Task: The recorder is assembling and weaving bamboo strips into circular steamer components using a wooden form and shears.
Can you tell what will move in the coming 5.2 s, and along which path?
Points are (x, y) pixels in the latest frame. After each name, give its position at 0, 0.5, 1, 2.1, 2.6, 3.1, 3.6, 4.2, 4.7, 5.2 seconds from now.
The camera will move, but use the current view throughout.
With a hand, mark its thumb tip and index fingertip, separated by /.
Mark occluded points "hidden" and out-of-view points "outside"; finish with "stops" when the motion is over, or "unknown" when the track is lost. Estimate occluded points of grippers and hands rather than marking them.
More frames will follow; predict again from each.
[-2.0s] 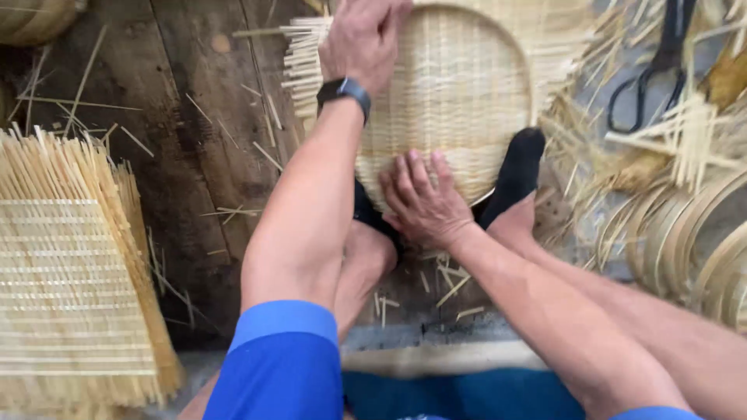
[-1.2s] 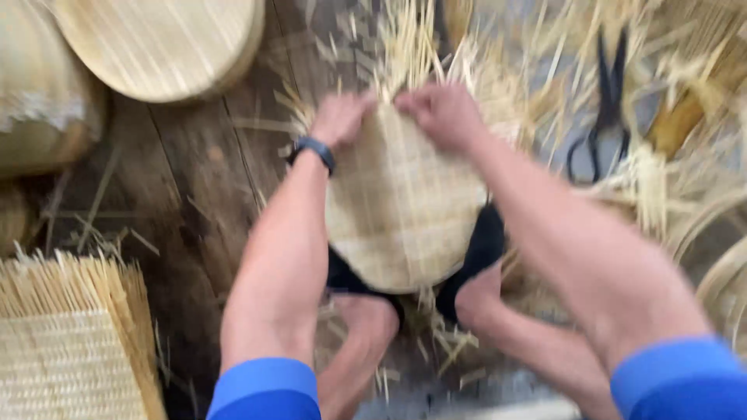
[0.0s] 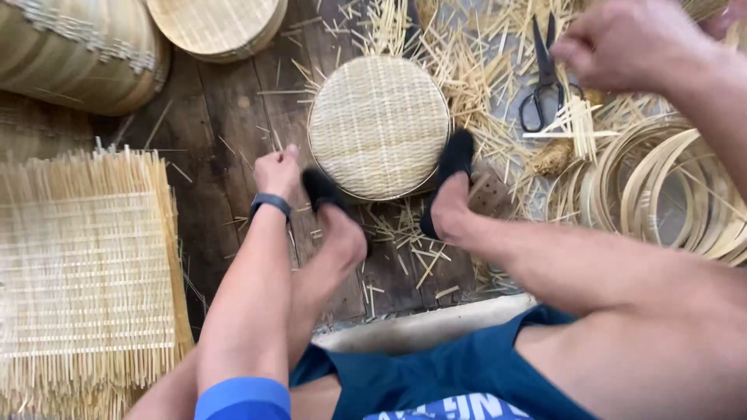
round woven bamboo tray: (379, 126) (377, 129) (398, 140) (391, 124) (383, 139) (380, 143) (391, 144) (397, 136) (401, 135) (401, 141)
dark round wooden form: hidden hidden (394, 154) (385, 146) (380, 156) (376, 162) (386, 165) (389, 154) (392, 154) (391, 161)
black metal shears: (546, 79) (546, 79) (546, 79) (550, 73) (519, 99) (570, 72) (506, 140) (453, 130) (456, 114) (464, 118)
left hand: (292, 148)/(292, 163) (293, 137)/(304, 139) (299, 146)/(323, 147) (414, 168)/(350, 118) (408, 175)/(350, 124) (379, 128)/(349, 98) (397, 145)/(352, 96) (415, 173)/(362, 120) (412, 183)/(369, 120) (408, 190)/(375, 125)
right hand: (549, 58)/(564, 68) (438, 128)/(446, 134) (483, 118)/(462, 128) (539, 121)/(537, 116) (525, 129)/(543, 108) (534, 118)/(540, 108) (505, 152)/(521, 148) (475, 171)/(495, 159) (480, 133)/(492, 128) (488, 124)/(494, 129)

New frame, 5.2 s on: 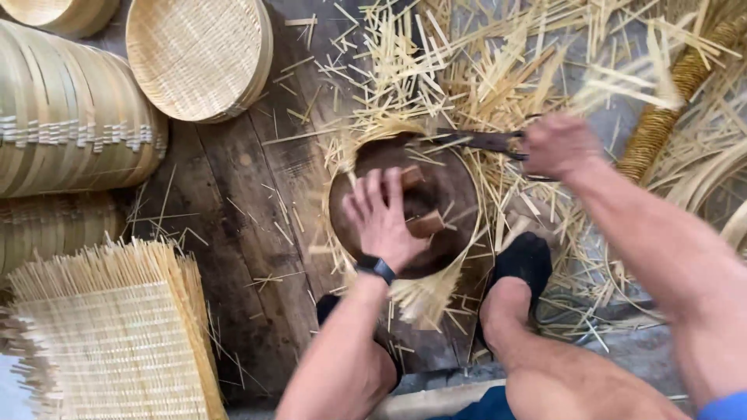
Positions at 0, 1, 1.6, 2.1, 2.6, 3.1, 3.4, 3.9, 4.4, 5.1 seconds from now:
black metal shears: (493, 141) (505, 139) (471, 146) (473, 133) (457, 151) (460, 151) (487, 148) (492, 156) (491, 157) (466, 155)
left hand: (427, 235)/(382, 171) (415, 259)/(400, 180) (444, 229)/(392, 180) (430, 255)/(414, 184) (413, 261)/(423, 200) (418, 255)/(426, 222) (415, 261)/(432, 232) (417, 273)/(434, 246) (439, 201)/(387, 198) (451, 215)/(426, 192)
right hand: (527, 137)/(535, 142) (534, 141)/(545, 140) (494, 151)/(499, 144) (494, 143)/(507, 143) (483, 149)/(493, 128) (489, 146)/(498, 137) (516, 165)/(528, 143) (513, 168)/(529, 149) (521, 161)/(535, 150) (501, 149)/(506, 138)

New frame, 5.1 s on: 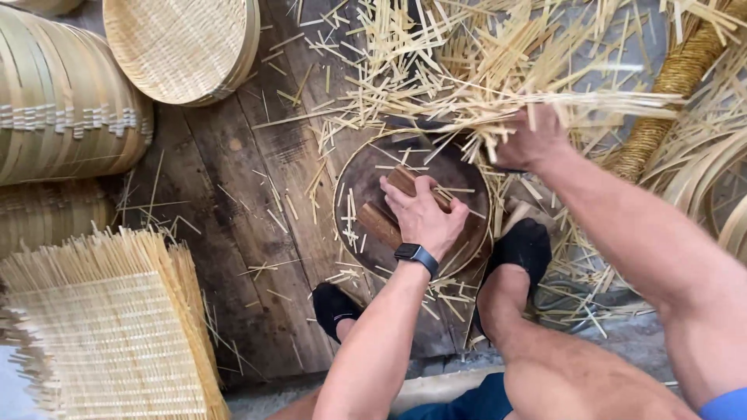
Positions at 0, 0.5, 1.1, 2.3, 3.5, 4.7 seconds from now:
round woven bamboo tray: (413, 207) (412, 209) (420, 206) (403, 208) (424, 186) (282, 196)
dark round wooden form: (413, 205) (412, 208) (413, 212) (406, 207) (425, 178) (486, 218)
black metal shears: (473, 140) (461, 135) (561, 112) (571, 105) stops
left hand: (456, 204)/(430, 179) (449, 232)/(441, 203) (415, 138)/(410, 131) (341, 186)/(333, 184) (396, 243)/(389, 248) (208, 175)/(247, 180)
right hand: (510, 134)/(515, 123) (502, 141)/(518, 127) (548, 166)/(595, 130) (476, 213)/(489, 208) (495, 190)/(506, 185) (515, 223)/(494, 207)

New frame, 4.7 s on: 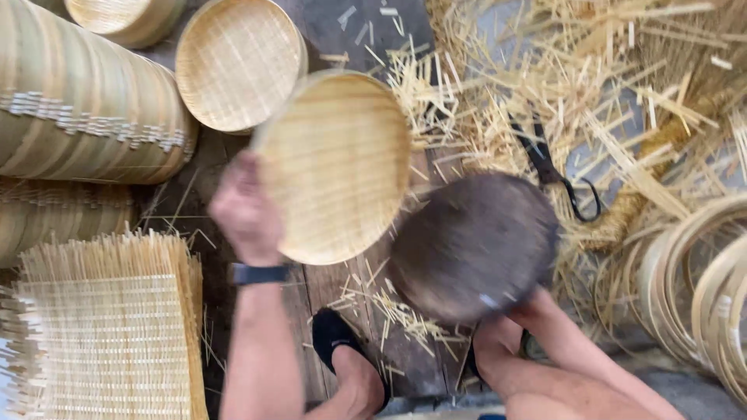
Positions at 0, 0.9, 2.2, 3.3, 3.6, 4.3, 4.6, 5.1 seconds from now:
round woven bamboo tray: (333, 167) (395, 201) (194, 51) (204, 80) stops
dark round wooden form: (474, 247) hidden (410, 203) (410, 203) hidden hidden hidden hidden
square woven bamboo mat: (111, 338) (111, 338) (111, 338) (84, 336) (332, 202) (397, 177) stops
left hand: (253, 166)/(276, 182) (477, 253)/(471, 218) (272, 125)/(261, 108) (141, 337)/(133, 335) (346, 305)/(357, 267) (329, 215)/(313, 208) (337, 210)/(274, 195) (370, 222)/(328, 202)
right hand: (499, 256)/(480, 242) (490, 265)/(490, 261) (500, 262)/(499, 259) (458, 257)/(461, 272) (525, 206)/(484, 214) (483, 185)/(481, 178) (495, 185)/(514, 164) (456, 209)/(475, 183)

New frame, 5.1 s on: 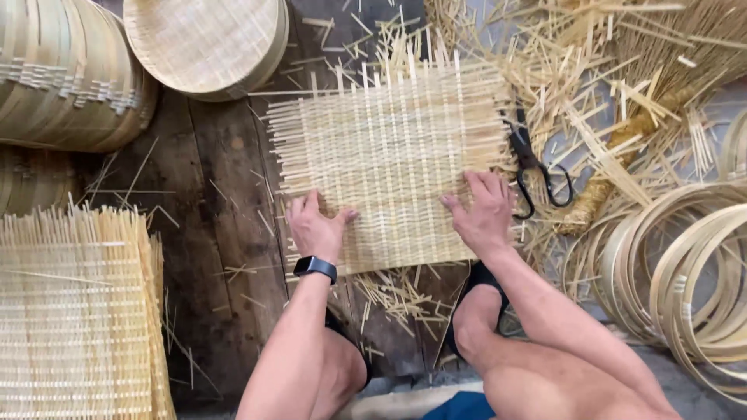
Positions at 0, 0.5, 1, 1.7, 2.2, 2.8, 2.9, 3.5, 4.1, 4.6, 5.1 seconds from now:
square woven bamboo mat: (391, 169) (390, 170) (401, 164) (402, 179) stops
thin bamboo hoop: hidden hidden outside outside (489, 165) (425, 196) (419, 190) (391, 181) (397, 183) (405, 190) (403, 191)
left hand: (357, 217)/(312, 195) (386, 261)/(399, 210) (406, 266)/(414, 207) (500, 238)/(490, 231) (335, 165)/(359, 163) (289, 171)/(310, 178) (284, 173)/(307, 176) (320, 197)/(315, 192) (325, 201)/(315, 194) (334, 198)/(325, 195) (336, 200)/(330, 197)
right hand: (445, 204)/(464, 178) (443, 207)/(465, 186) (689, 276)/(729, 272) outside outside/(667, 80) (504, 119)/(477, 96) (505, 108)/(484, 77) (469, 159)/(465, 138) (469, 161)/(473, 154) (476, 163)/(482, 153) (480, 170)/(484, 160)

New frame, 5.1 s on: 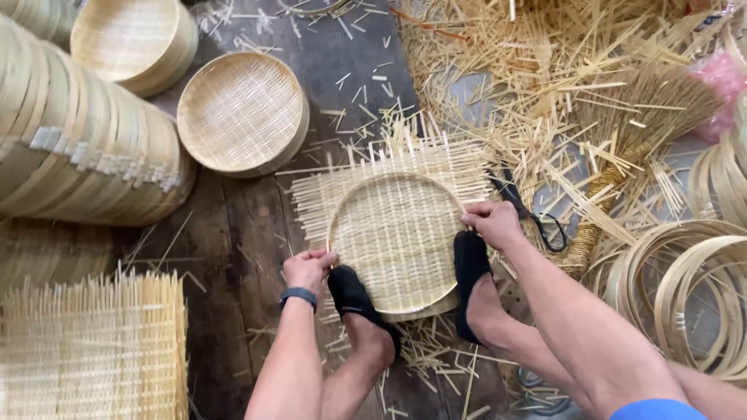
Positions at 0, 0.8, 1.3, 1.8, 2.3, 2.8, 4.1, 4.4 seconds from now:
square woven bamboo mat: (394, 231) (404, 235) (401, 232) (399, 239) (399, 224) (399, 226) (398, 248) (401, 248)
left hand: (334, 254)/(328, 252) (382, 179)/(377, 176) (380, 174)/(379, 167) (384, 185)/(384, 182) (380, 165)/(372, 177) (384, 159)/(370, 176) (377, 168)/(368, 184) (338, 200)/(339, 203)
right hand: (465, 219)/(467, 211) (388, 321)/(386, 268) (385, 319)/(382, 271) (402, 201)/(394, 184) (402, 170)/(401, 165) (412, 164)/(414, 169) (426, 179)/(430, 191) (345, 194)/(362, 193)

